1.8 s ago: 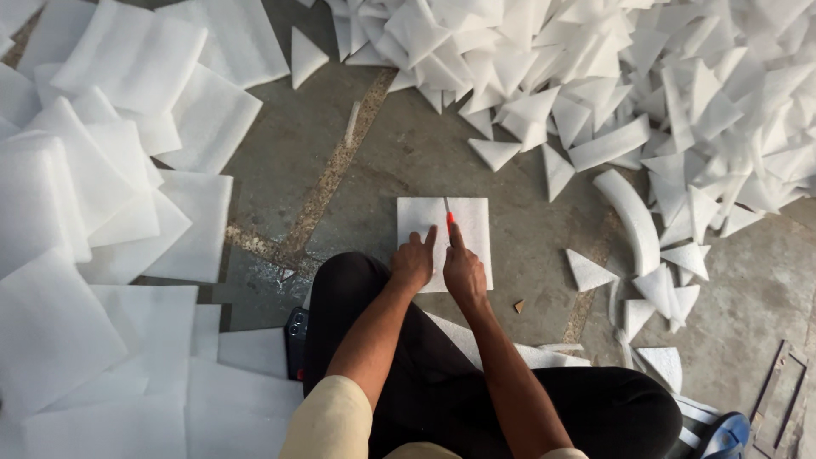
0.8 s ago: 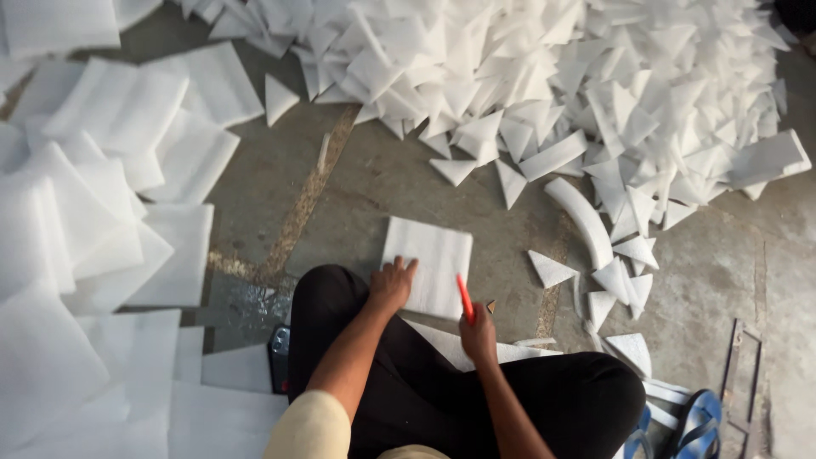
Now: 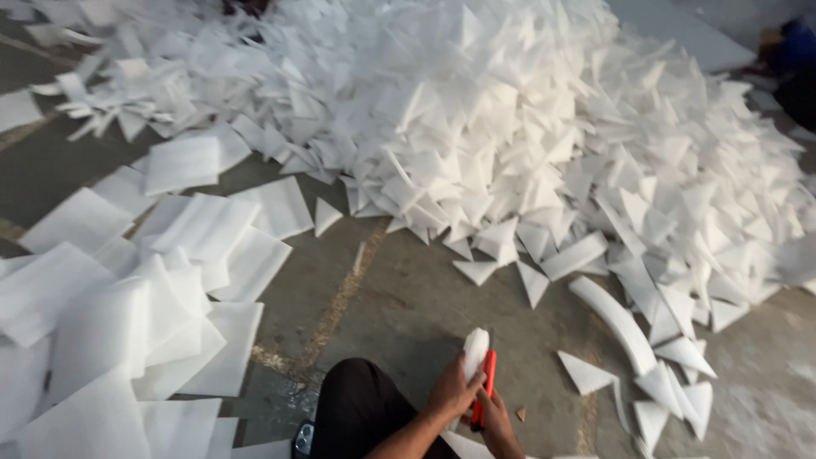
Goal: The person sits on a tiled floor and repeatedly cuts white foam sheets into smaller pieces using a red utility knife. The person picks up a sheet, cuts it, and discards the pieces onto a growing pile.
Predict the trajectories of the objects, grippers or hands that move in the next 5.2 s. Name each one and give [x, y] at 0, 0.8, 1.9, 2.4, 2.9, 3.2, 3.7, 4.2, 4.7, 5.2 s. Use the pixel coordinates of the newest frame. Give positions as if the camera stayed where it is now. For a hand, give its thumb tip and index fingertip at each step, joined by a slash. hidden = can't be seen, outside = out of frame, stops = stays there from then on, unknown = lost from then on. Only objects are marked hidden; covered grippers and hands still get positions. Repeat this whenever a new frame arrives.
red utility knife: [486, 381] [463, 397] [503, 365] [520, 369] [497, 376] [496, 379] [487, 363] [493, 373] [441, 330] [426, 303]
white foam sheet: [474, 357] [439, 374] [482, 402] hidden hidden hidden hidden hidden hidden hidden
white foam sheet: [229, 349] [229, 349] [229, 349] [229, 349] [229, 349] [238, 337] [367, 277] [441, 336] [434, 335] [433, 342]
left hand: [481, 370]/[462, 351] [434, 366]/[431, 352] [479, 413]/[472, 373] [475, 217]/[493, 181] [297, 330]/[263, 306] [251, 374]/[231, 354] [377, 315]/[377, 299] [431, 367]/[422, 331] [424, 351]/[423, 324] [423, 353]/[420, 324]
right hand: [483, 381]/[475, 380] [454, 414]/[464, 399] [492, 376]/[498, 373] [527, 370]/[506, 377] [494, 377]/[487, 385] [484, 371]/[482, 380] [475, 370]/[478, 369] [485, 390]/[496, 374] [445, 356]/[447, 325] [430, 322]/[429, 297]

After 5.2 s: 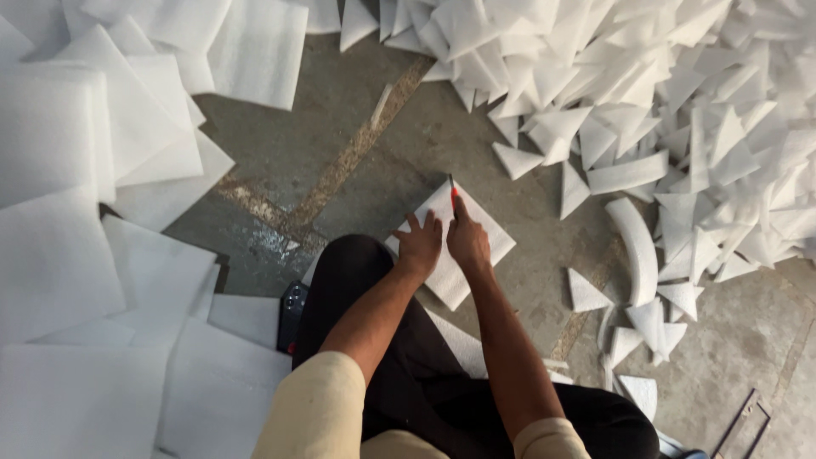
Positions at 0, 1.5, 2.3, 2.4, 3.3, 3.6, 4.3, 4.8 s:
red utility knife: [455, 199] [460, 198] [464, 326] [465, 301] [459, 320] [465, 326] [470, 219] [468, 214]
white foam sheet: [450, 245] [452, 243] [460, 242] [459, 243] [456, 243] [465, 236] stops
left hand: [430, 247]/[436, 216] [432, 255]/[439, 218] [440, 272]/[439, 226] [441, 275]/[439, 226] [439, 273]/[437, 223] [441, 253]/[439, 243] [445, 269]/[450, 219] [443, 260]/[450, 216]
right hand: [454, 222]/[459, 192] [458, 220]/[464, 192] [464, 352]/[471, 318] [464, 325]/[473, 296] [460, 346]/[463, 310] [464, 354]/[471, 319] [467, 241]/[476, 214] [466, 232]/[475, 209]

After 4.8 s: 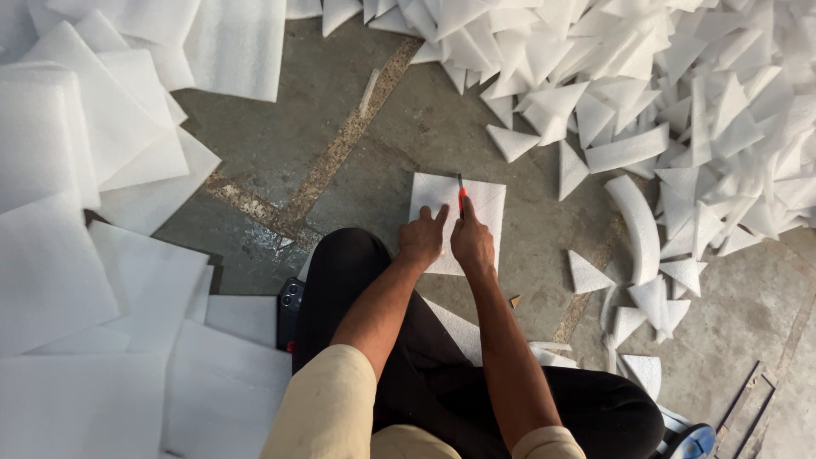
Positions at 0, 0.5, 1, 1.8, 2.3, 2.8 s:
red utility knife: [462, 200] [465, 317] [512, 260] [486, 299] [524, 284] [530, 266]
white foam sheet: [455, 224] [454, 228] [475, 252] [458, 264] [473, 289] [453, 324]
left hand: [438, 248]/[443, 203] [438, 249]/[446, 211] [459, 238]/[446, 223] [461, 244]/[444, 217] [466, 286]/[454, 256] [465, 338]/[482, 295]
right hand: [460, 219]/[468, 195] [467, 334]/[478, 317] [500, 261]/[496, 265] [466, 303]/[481, 289] [498, 299]/[510, 296] [529, 276]/[515, 264]

